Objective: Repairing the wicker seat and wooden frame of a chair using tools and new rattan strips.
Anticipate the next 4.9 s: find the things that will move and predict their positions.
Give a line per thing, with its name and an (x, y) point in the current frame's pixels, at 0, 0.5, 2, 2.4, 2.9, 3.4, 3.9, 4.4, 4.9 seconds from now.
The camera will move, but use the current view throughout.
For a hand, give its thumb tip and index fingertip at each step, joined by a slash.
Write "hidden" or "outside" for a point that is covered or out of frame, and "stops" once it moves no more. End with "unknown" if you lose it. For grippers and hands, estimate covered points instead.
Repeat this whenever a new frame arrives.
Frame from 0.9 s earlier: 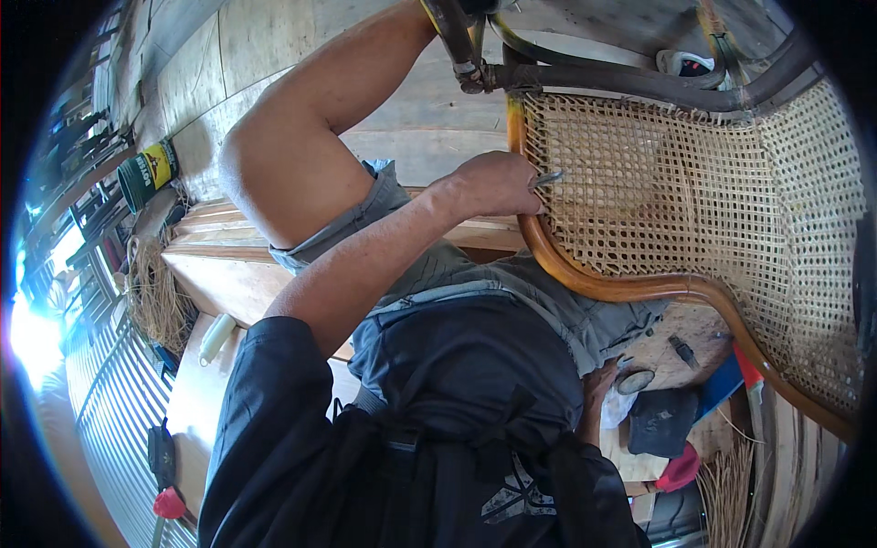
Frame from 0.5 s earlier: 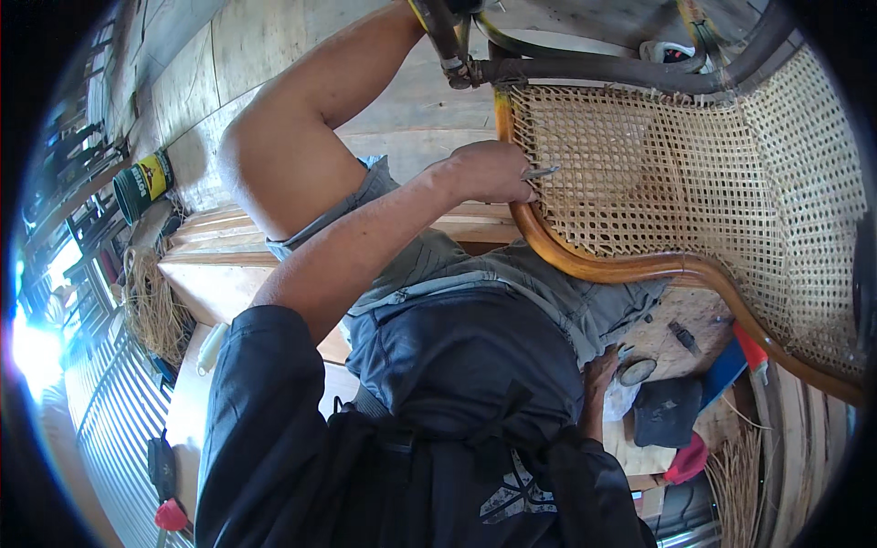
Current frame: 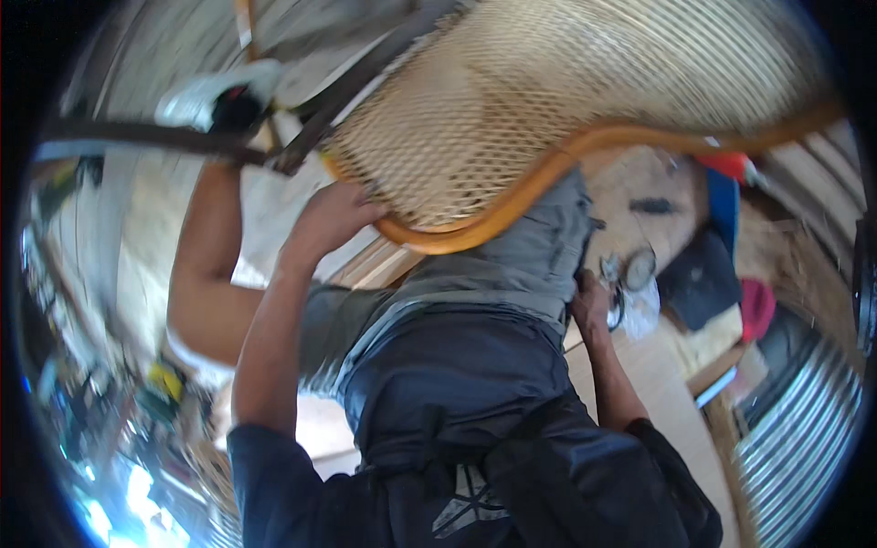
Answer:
metal awl with dark handle: (353, 180) (312, 174) (339, 193) (362, 168) (382, 139) (372, 145) (352, 146) (379, 166) (390, 165)
thin rattan strip: hidden (589, 210) (466, 223) (472, 228) (472, 222) (473, 223) (472, 219) hidden hidden
left hand: (380, 210)/(368, 204) (339, 186)/(335, 199) (413, 210)/(403, 209) (419, 205)/(418, 199) (438, 206)/(438, 191) (437, 210)/(440, 184) (414, 191)/(415, 179) (424, 214)/(423, 208) (429, 219)/(426, 214)
right hand: (570, 278)/(577, 276) (637, 248)/(639, 244) (479, 228)/(491, 230) (478, 229)/(490, 229) (478, 227)/(489, 235) (478, 227)/(491, 235) (469, 221)/(487, 229) (470, 222)/(484, 226) (467, 221)/(479, 221)

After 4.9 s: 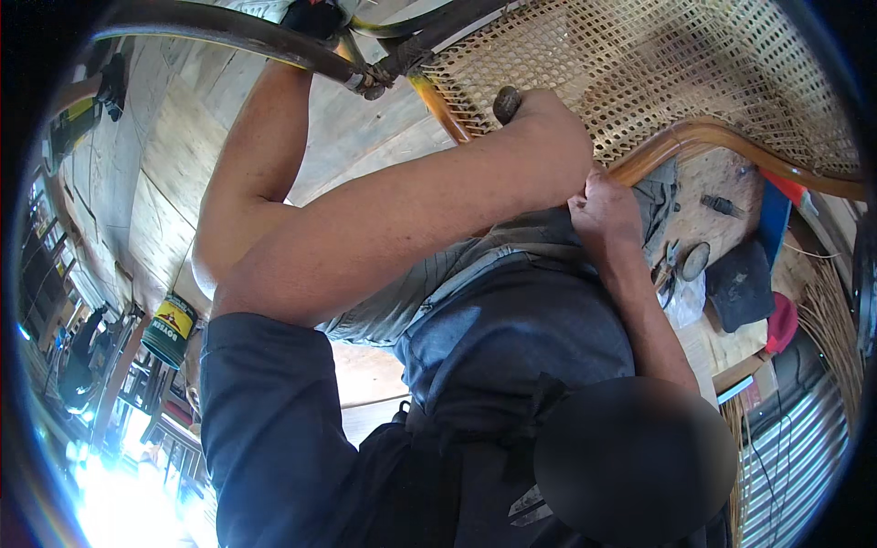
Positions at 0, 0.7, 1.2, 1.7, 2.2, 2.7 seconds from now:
metal awl with dark handle: (508, 104) (399, 109) (396, 100) (470, 87) (490, 72) (481, 74)
thin rattan strip: hidden (555, 172) (539, 164) (567, 173) stops
left hand: (544, 168)/(538, 163) (505, 139)/(476, 131) (509, 142)/(485, 134) (521, 146)/(522, 141) (536, 147)/(538, 133) (541, 163)/(542, 135)
right hand: (570, 179)/(578, 182) (577, 190)/(591, 191) (549, 165)/(553, 163) (570, 180)/(578, 184) stops

